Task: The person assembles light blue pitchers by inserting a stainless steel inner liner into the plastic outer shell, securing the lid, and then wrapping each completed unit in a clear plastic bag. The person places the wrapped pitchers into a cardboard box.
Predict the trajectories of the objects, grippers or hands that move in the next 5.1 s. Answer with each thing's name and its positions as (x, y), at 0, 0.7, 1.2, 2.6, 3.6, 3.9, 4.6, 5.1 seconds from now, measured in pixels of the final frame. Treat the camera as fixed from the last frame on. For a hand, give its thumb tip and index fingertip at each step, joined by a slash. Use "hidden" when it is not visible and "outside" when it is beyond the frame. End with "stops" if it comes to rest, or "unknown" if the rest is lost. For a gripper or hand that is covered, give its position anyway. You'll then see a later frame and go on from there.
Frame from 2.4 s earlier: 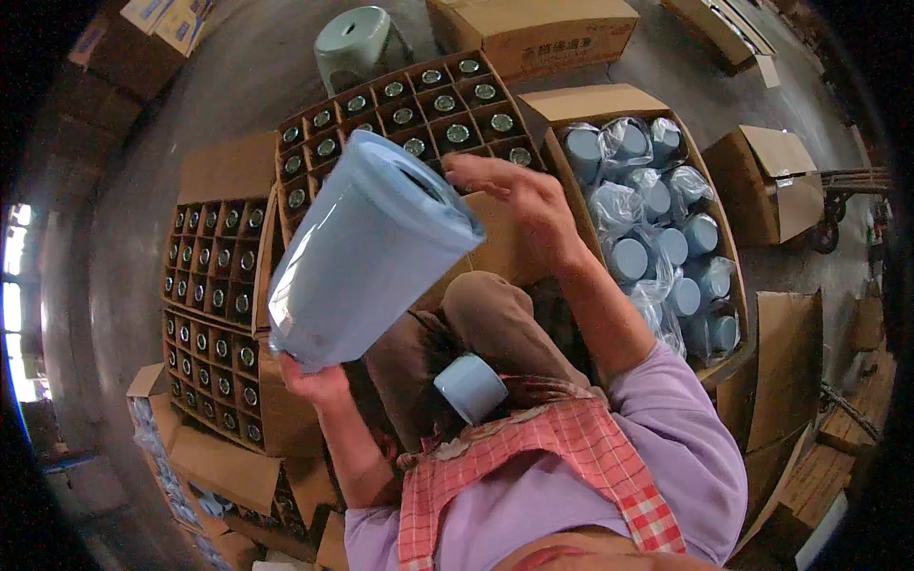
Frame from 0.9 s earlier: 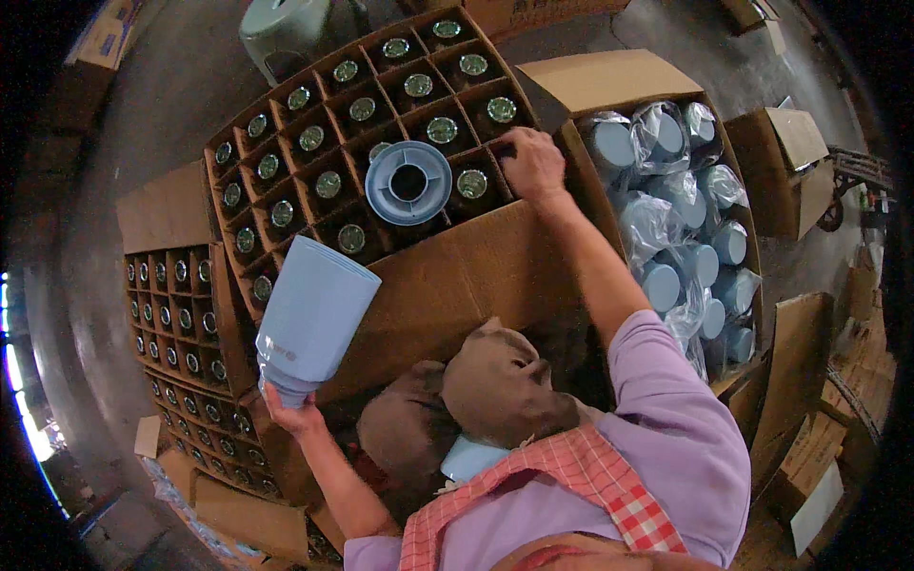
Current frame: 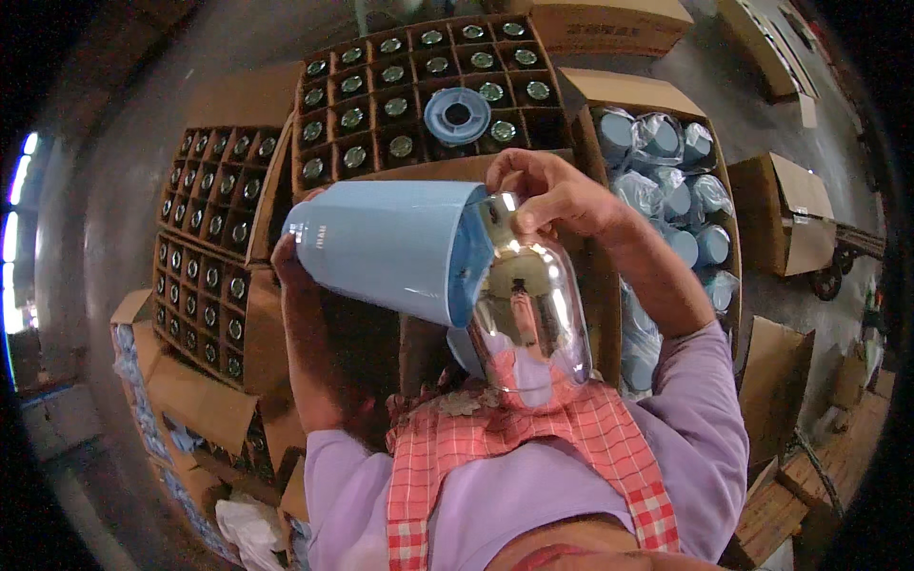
light blue pitcher shell: (386, 246) (380, 286) (460, 252) (373, 232) (379, 219) (401, 221) (426, 198) (417, 202)
light blue round base cap: (457, 116) (457, 116) (457, 116) (450, 115) (459, 154) (497, 180) (542, 156) (534, 162)
shiny silver inner liner: (526, 303) (458, 294) hidden (409, 210) hidden hidden hidden hidden
left hand: (287, 235)/(316, 196) (286, 299)/(296, 264) (358, 280)/(332, 222) (293, 275)/(308, 250) (287, 261)/(305, 244) (308, 250)/(324, 237) (312, 298)/(275, 215) (307, 262)/(273, 216)
right hand: (522, 235)/(493, 190) (500, 350)/(501, 272) (566, 249)/(552, 216) (457, 142)/(461, 129) (488, 261)/(488, 166) (511, 289)/(522, 195) (568, 167)/(528, 148) (551, 187)/(526, 151)

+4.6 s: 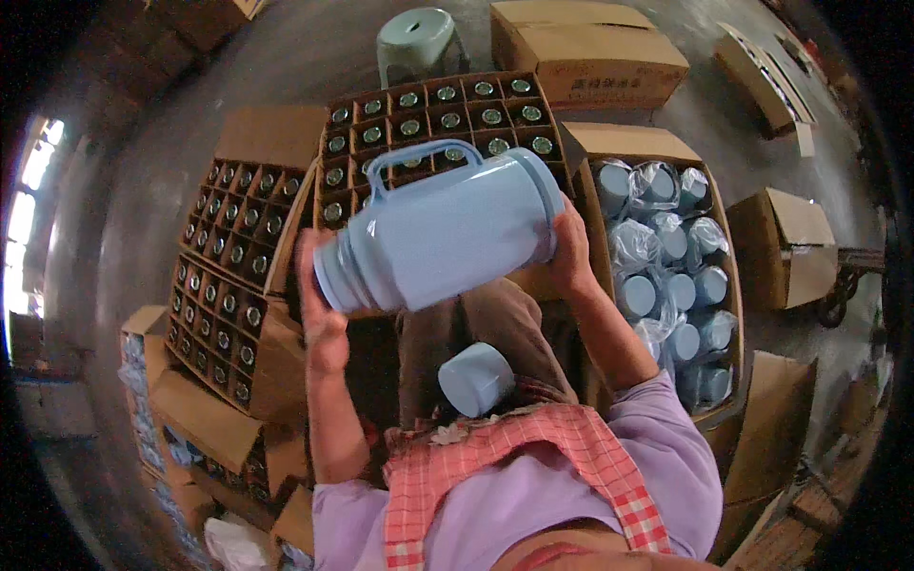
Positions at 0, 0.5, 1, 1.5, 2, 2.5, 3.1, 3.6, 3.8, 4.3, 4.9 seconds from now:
light blue pitcher shell: (440, 236) (433, 239) (441, 228) (426, 273) (439, 324) (457, 265) (467, 272) (463, 394) (424, 395) (288, 321) (368, 245)
light blue round base cap: (540, 203) (531, 206) (541, 189) (506, 246) (512, 338) (599, 224) (578, 233) (536, 322) (452, 324) (224, 275) (319, 227)
light blue cup lid: (476, 380) (476, 380) (476, 380) (476, 380) (476, 380) (476, 380) (476, 380) (471, 387) (470, 390) (465, 398) (441, 296)
left hand: (337, 309)/(309, 239) (334, 282)/(306, 241) (337, 279)/(323, 243) (349, 274)/(375, 263) (378, 283)/(403, 274) (312, 302)/(319, 261) (337, 311)/(351, 277) (350, 374)/(394, 311) (398, 348)/(424, 315) (292, 346)/(306, 311) (357, 295)/(366, 279)
right hand: (563, 212)/(532, 197) (547, 229)/(528, 198) (556, 206)/(534, 209) (523, 264)/(502, 231) (553, 320)/(527, 331) (571, 224)/(559, 222) (583, 230)/(571, 212) (532, 323)/(532, 300) (444, 333)/(452, 306) (478, 411)/(438, 382) (465, 337)/(487, 283)

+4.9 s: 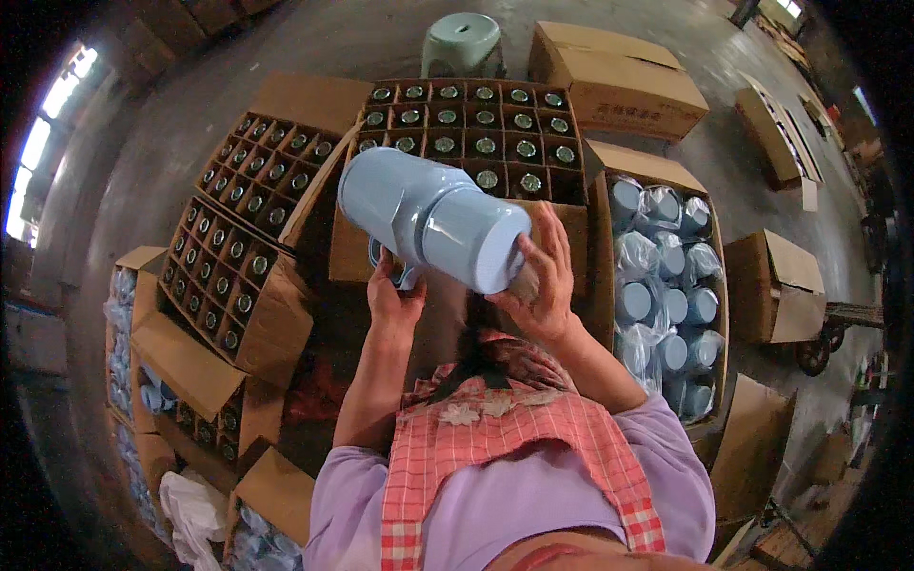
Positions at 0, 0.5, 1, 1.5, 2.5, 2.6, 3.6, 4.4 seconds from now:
light blue pitcher shell: (400, 204) (417, 189) (411, 278) (379, 314) (442, 321) (439, 323) (475, 286) (679, 340)
light blue round base cap: (357, 178) (350, 138) (416, 203) (381, 240) (429, 267) (427, 268) (476, 234) (715, 315)
light blue cup lid: (478, 243) (514, 255) (427, 376) (420, 407) hidden hidden hidden (629, 389)
clear plastic bag: hidden hidden hidden hidden (553, 247) (552, 248) (484, 257) (680, 338)
left hand: (379, 249)/(391, 237) (386, 239)/(379, 228) (369, 275)/(368, 256) (342, 294)/(338, 275) (516, 233)/(520, 216) (511, 231)/(513, 217) (395, 254)/(391, 252) (628, 289)/(631, 291)
right hand: (490, 290)/(522, 236) (506, 300)/(545, 233) (635, 386)/(635, 383) (541, 346)/(551, 343) (505, 272)/(501, 259) (508, 273)/(504, 259) (555, 318)/(551, 318) (663, 409)/(656, 405)

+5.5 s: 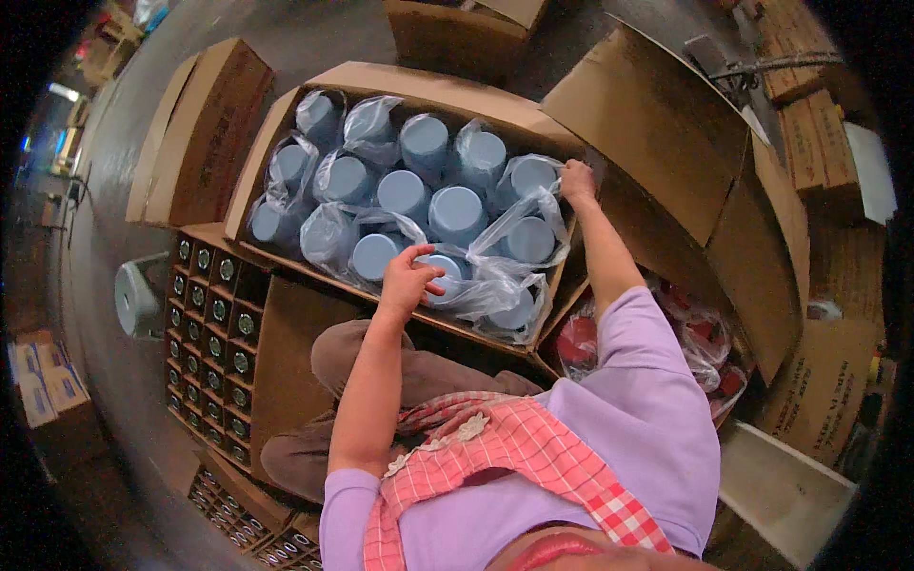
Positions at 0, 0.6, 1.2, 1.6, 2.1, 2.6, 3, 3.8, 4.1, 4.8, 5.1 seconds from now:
light blue pitcher shell: (516, 196) (376, 385) (327, 465) (324, 444) (314, 458) (324, 464) (273, 447) (240, 433) (248, 428) (279, 458) (275, 439)
light blue round base cap: hidden hidden (261, 466) (260, 433) (241, 465) (256, 442) (215, 409) (197, 399) (208, 391) (229, 386) (228, 384)
light blue cup lid: (533, 178) hidden hidden (382, 486) (372, 502) (395, 506) (362, 484) (355, 466) stops
clear plastic bag: (528, 186) (375, 365) (313, 490) (175, 337) hidden hidden hidden hidden hidden hidden hidden
left hand: (437, 268)/(432, 249) (325, 316)/(366, 285) (278, 463)/(269, 445) (278, 467)/(276, 454) (276, 468)/(276, 462) (363, 529)/(341, 491) (334, 512)/(276, 500) (252, 499)/(245, 490) (260, 490)/(256, 482) (280, 508)/(283, 494) (273, 498)/(273, 487)
right hand: (556, 169)/(565, 171) outside/(401, 557) (258, 456)/(233, 453) (122, 298)/(112, 275) (268, 445)/(247, 421) (270, 419)/(274, 401) (229, 377)/(230, 363) (196, 389)/(202, 387) (209, 382)/(216, 382) (252, 371)/(240, 370) (263, 314)/(250, 310)

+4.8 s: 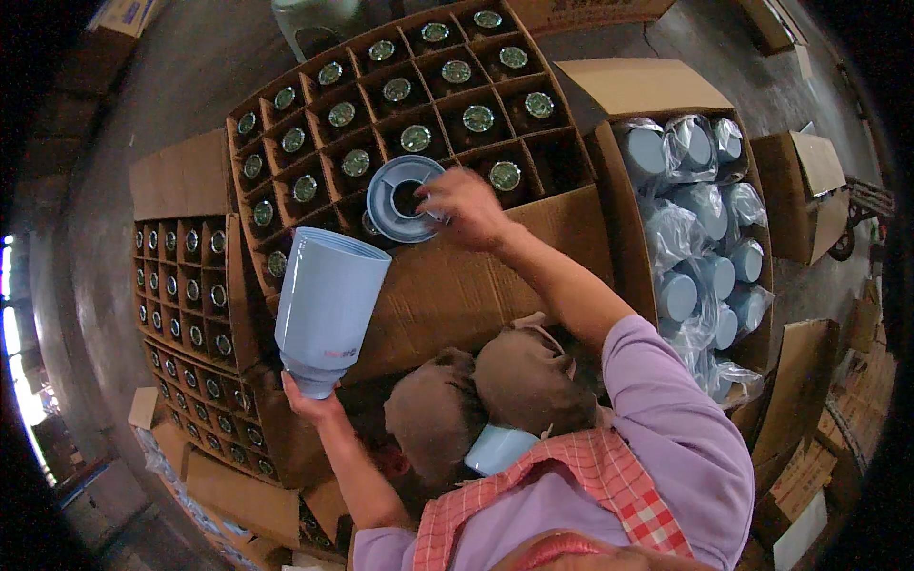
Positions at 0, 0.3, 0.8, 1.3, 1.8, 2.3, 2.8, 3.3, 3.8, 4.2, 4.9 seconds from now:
light blue pitcher shell: (328, 307) (355, 290) (358, 310) (418, 450) (479, 443) (626, 449) (589, 457) (468, 401) hidden hidden hidden
shiny silver inner liner: (504, 176) (505, 169) (629, 486) (561, 489) (575, 485) (595, 478) (559, 489) (495, 471) (423, 444) (366, 416) hidden
left hand: (282, 372)/(295, 353) (292, 360)/(296, 340) (250, 376)/(261, 331) (303, 451)/(327, 385) (346, 473)/(343, 412) outside outside (392, 451)/(371, 407) unknown
right hand: (446, 211)/(434, 196) (512, 175)/(504, 154) (664, 401)/(566, 302) (625, 438)/(619, 427) (603, 444)/(616, 382) (639, 361)/(607, 317) (617, 360)/(588, 335) (536, 357)/(514, 325) (467, 462)/(373, 374) (434, 441)/(343, 404) (435, 226)/(428, 203)

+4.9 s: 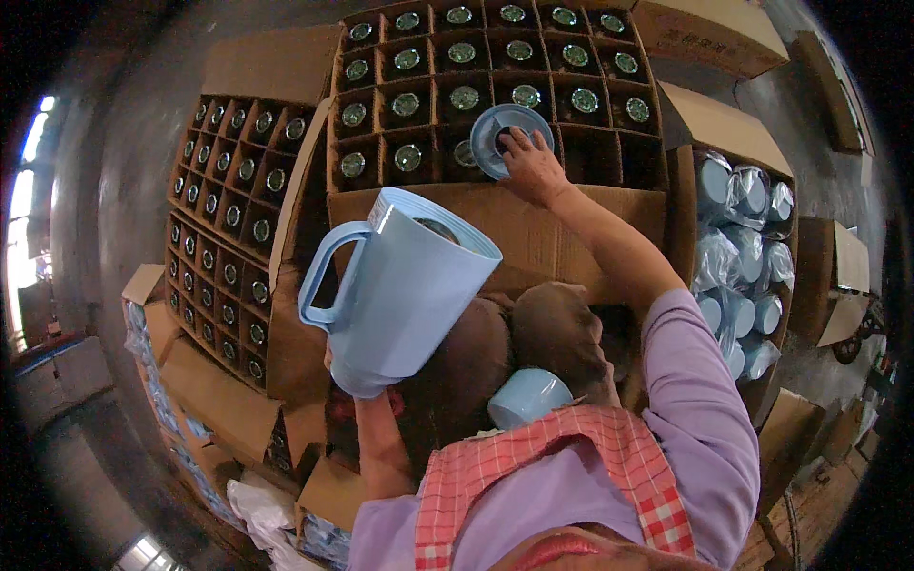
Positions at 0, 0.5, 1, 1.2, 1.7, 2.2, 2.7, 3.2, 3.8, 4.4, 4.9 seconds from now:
light blue pitcher shell: hidden hidden (487, 438) (508, 435) (527, 412) (532, 366) (522, 349) (527, 331) (542, 343) (555, 342) (553, 335)
light blue round base cap: (510, 141) (522, 259) (611, 389) (637, 385) (651, 355) (650, 284) (653, 289) (652, 267) (666, 272) (684, 285) (686, 325)
right hand: (511, 179)/(511, 156) (596, 320)/(557, 256) (650, 446)/(631, 369) (663, 437)/(644, 363) (676, 407)/(654, 335) (667, 307)/(645, 275) (680, 341)/(643, 284) (667, 314)/(651, 273) (684, 295)/(656, 268) (706, 311)/(674, 277) (700, 306)/(682, 290)

